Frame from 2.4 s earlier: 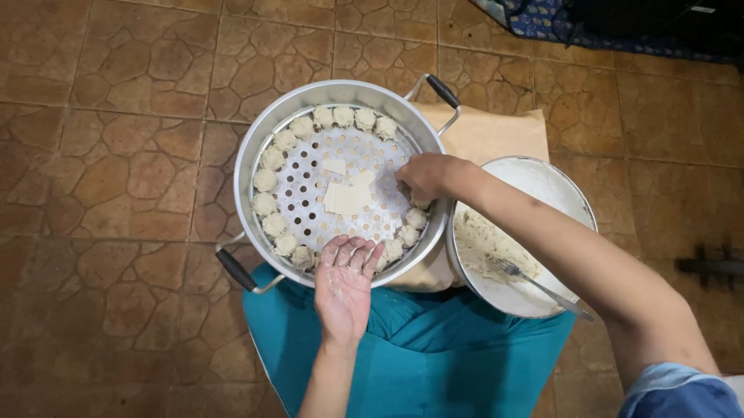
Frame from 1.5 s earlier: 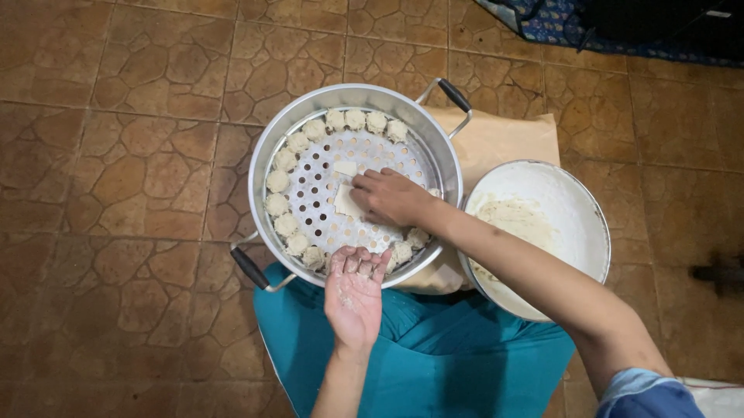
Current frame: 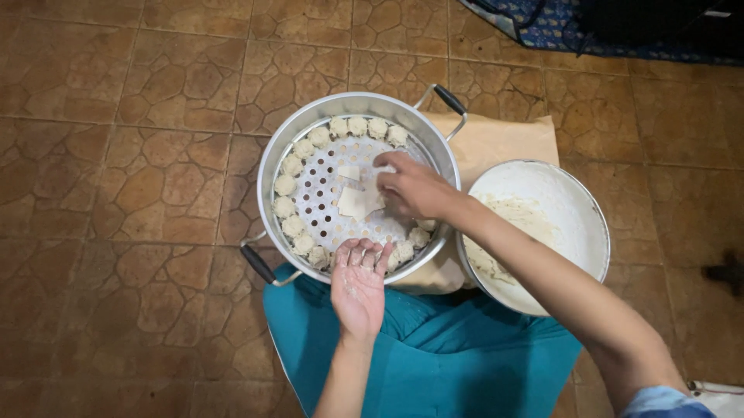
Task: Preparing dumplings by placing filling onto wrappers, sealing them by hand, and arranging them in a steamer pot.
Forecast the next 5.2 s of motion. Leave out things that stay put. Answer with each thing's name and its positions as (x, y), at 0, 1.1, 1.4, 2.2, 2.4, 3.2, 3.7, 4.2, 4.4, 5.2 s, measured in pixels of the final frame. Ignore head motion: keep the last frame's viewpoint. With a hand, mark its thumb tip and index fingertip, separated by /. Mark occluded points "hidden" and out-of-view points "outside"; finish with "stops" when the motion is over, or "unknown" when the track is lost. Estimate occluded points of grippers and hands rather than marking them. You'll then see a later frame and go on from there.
metal fork: (549, 297) (549, 297) (549, 297) (549, 297) (549, 297) (532, 289) (524, 274) (566, 251) (550, 249) (556, 257)
square dumpling wrapper: hidden (451, 339) (454, 338) (468, 353) (476, 356) (465, 296) (468, 265) stops
left hand: (339, 257)/(353, 241) (437, 309)/(469, 278) (431, 303)/(456, 278) (437, 311)/(488, 294) (437, 307)/(504, 302) (442, 252)/(487, 244) (444, 228)/(482, 213) (440, 230)/(477, 214) stops
right hand: (387, 194)/(384, 190) (470, 385)/(461, 363) (478, 379)/(472, 363) (470, 385)/(477, 364) (483, 390)/(480, 367) (545, 296)/(536, 287) (544, 289)/(536, 280) (582, 267)/(578, 267) (562, 271)/(563, 267) (564, 262)/(575, 271)

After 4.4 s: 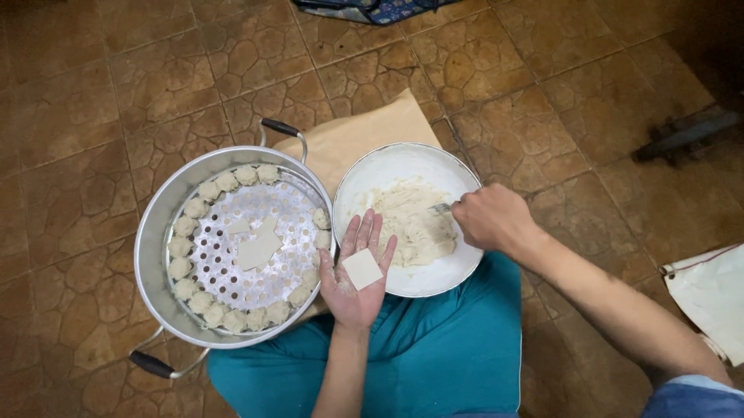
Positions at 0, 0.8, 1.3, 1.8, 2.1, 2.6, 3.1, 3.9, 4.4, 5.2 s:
metal fork: (456, 208) (457, 216) (459, 217) (462, 222) (441, 263) (432, 277) (433, 276) (436, 285) (446, 300) (449, 305)
square dumpling wrapper: (362, 269) (364, 269) (365, 270) (364, 269) (371, 274) (388, 292) (389, 293) (395, 314) (403, 336) (413, 353)
left hand: (320, 247)/(353, 214) (323, 248)/(355, 215) (324, 249)/(354, 216) (324, 246)/(355, 215) (329, 246)/(373, 217) (343, 252)/(400, 231) (350, 253)/(401, 235) (376, 306)/(405, 290) (389, 322)/(417, 315) (390, 341)/(423, 342)
right hand: (473, 224)/(475, 219) (465, 218)/(481, 221) (467, 216)/(476, 222) (470, 221)/(463, 229) (447, 258)/(445, 270) (442, 268)/(463, 277) (444, 267)/(468, 279) (460, 280)/(445, 269) (457, 293)/(437, 280) (458, 302)/(442, 296)

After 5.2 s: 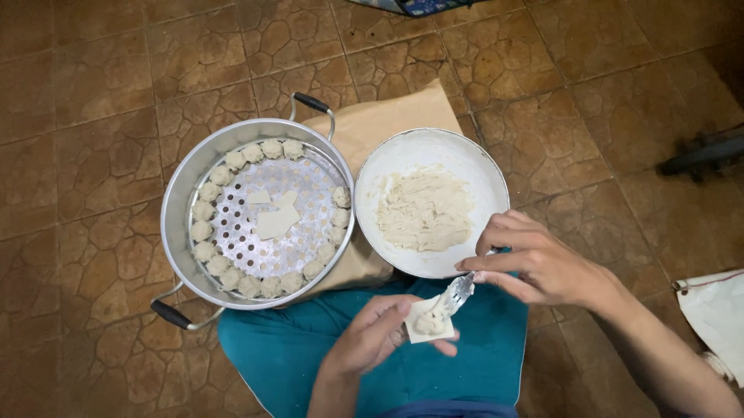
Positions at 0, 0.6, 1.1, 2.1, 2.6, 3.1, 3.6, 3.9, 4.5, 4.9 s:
metal fork: (471, 276) (470, 279) (496, 255) (461, 219) (448, 216) (465, 221) (473, 246) (461, 250) (471, 264) (471, 265)
square dumpling wrapper: (429, 322) (426, 336) (406, 289) (388, 251) (388, 250) (389, 249) (407, 262) (420, 281) (423, 297) (427, 302)
left hand: (408, 308)/(439, 313) (415, 317)/(443, 328) (385, 285)/(417, 272) (375, 253)/(389, 232) (378, 254)/(388, 229) (370, 248)/(384, 226) (376, 253)/(413, 240) (381, 260)/(430, 258) (385, 276)/(425, 270) (400, 288)/(441, 278)
right hand: (477, 277)/(462, 271) (477, 282)/(459, 272) (501, 252)/(488, 240) (474, 219)/(481, 221) (454, 219)/(460, 221) (468, 218)/(476, 221) (499, 247)/(481, 239) (495, 259)/(469, 240) (507, 260)/(465, 252) (505, 261)/(467, 254)

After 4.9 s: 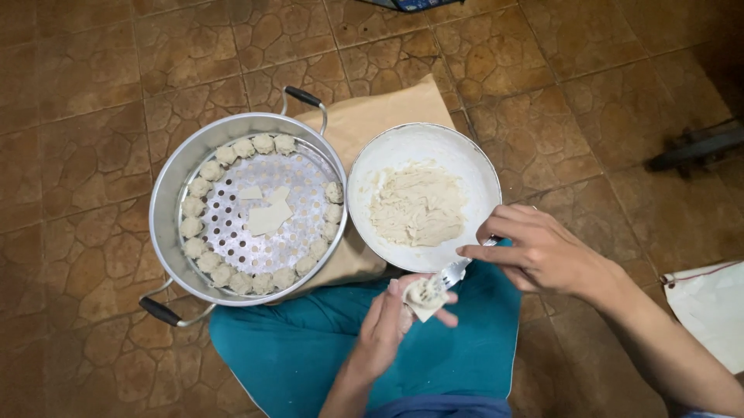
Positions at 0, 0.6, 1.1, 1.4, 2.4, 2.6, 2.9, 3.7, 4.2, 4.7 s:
metal fork: (467, 261) (464, 260) (467, 273) (468, 262) (476, 274) (492, 273) (508, 269) (486, 263) (471, 264) (475, 284)
square dumpling wrapper: (424, 298) (407, 288) (418, 309) (414, 289) (415, 309) (421, 304) (430, 298) (417, 273) (414, 274) (414, 284)
left hand: (397, 285)/(438, 275) (390, 294)/(409, 255) (404, 285)/(440, 290) (393, 291)/(420, 268) (400, 293)/(427, 297) (402, 288)/(429, 289) (407, 282)/(436, 283) (402, 283)/(415, 258) (401, 284)/(407, 260) (398, 289)/(410, 263)
right hand: (501, 257)/(464, 250) (494, 260)/(459, 252) (502, 266)/(462, 262) (501, 260)/(464, 254) (511, 268)/(468, 255) (523, 267)/(488, 252) (542, 267)/(509, 248) (522, 270)/(486, 246) (507, 273)/(468, 249) (503, 280)/(472, 265)

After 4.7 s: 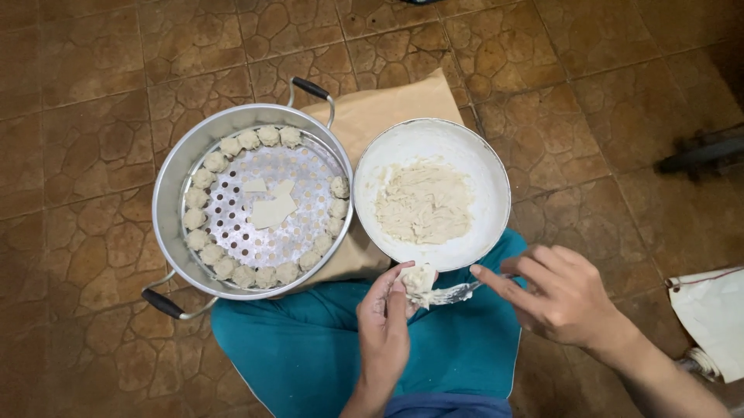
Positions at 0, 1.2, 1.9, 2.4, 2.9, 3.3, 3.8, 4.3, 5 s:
metal fork: (479, 284) (502, 285) (499, 283) (484, 277) (487, 280) (491, 281) (474, 283) (477, 291) (461, 293)
square dumpling wrapper: (417, 283) (418, 290) (417, 292) (417, 288) (416, 288) (405, 285) (401, 289) (397, 289) (399, 297)
left hand: (401, 288)/(414, 263) (403, 297)/(423, 280) (404, 303)/(416, 282) (397, 288)/(418, 257) (400, 285)/(420, 261) (390, 285)/(408, 259) (366, 279)/(403, 265) (377, 282)/(392, 258) (383, 286)/(398, 276)
right hand: (507, 281)/(476, 265) (532, 277)/(501, 270) (536, 285)/(500, 268) (515, 281)/(485, 263) (516, 283)/(489, 268) (523, 285)/(494, 269) (505, 286)/(476, 269) (509, 293)/(478, 278) (490, 295)/(460, 278)

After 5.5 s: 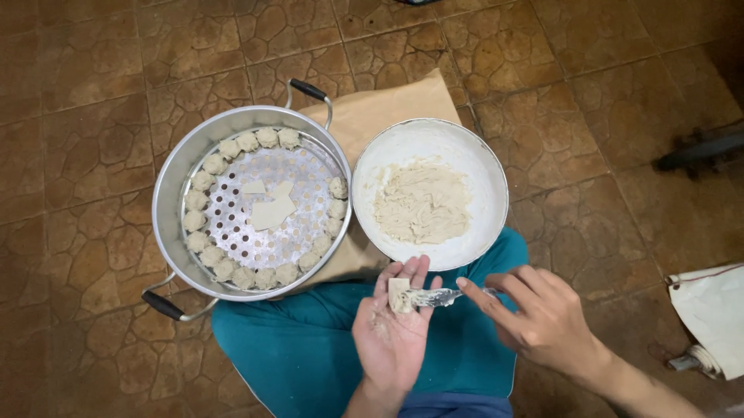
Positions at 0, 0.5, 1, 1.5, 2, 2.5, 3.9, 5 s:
metal fork: (462, 293) (460, 288) (457, 280) (452, 284) (456, 283) (452, 294) (495, 231) (446, 226)
square dumpling wrapper: (400, 295) (407, 297) (399, 281) (392, 285) (391, 293) (390, 294) (376, 280) (361, 282)
left hand: (383, 297)/(397, 263) (396, 279)/(425, 266) (385, 265)/(397, 260) (381, 266)/(390, 256) (375, 277)/(386, 246) (374, 280)/(384, 249) (361, 264)/(381, 250) (340, 264)/(366, 248)
right hand: (493, 294)/(460, 279) (502, 291)/(462, 272) (490, 291)/(460, 267) (488, 295)/(453, 270) (491, 290)/(458, 269) (482, 300)/(453, 280) (509, 237)/(512, 234) (454, 227)/(457, 228)

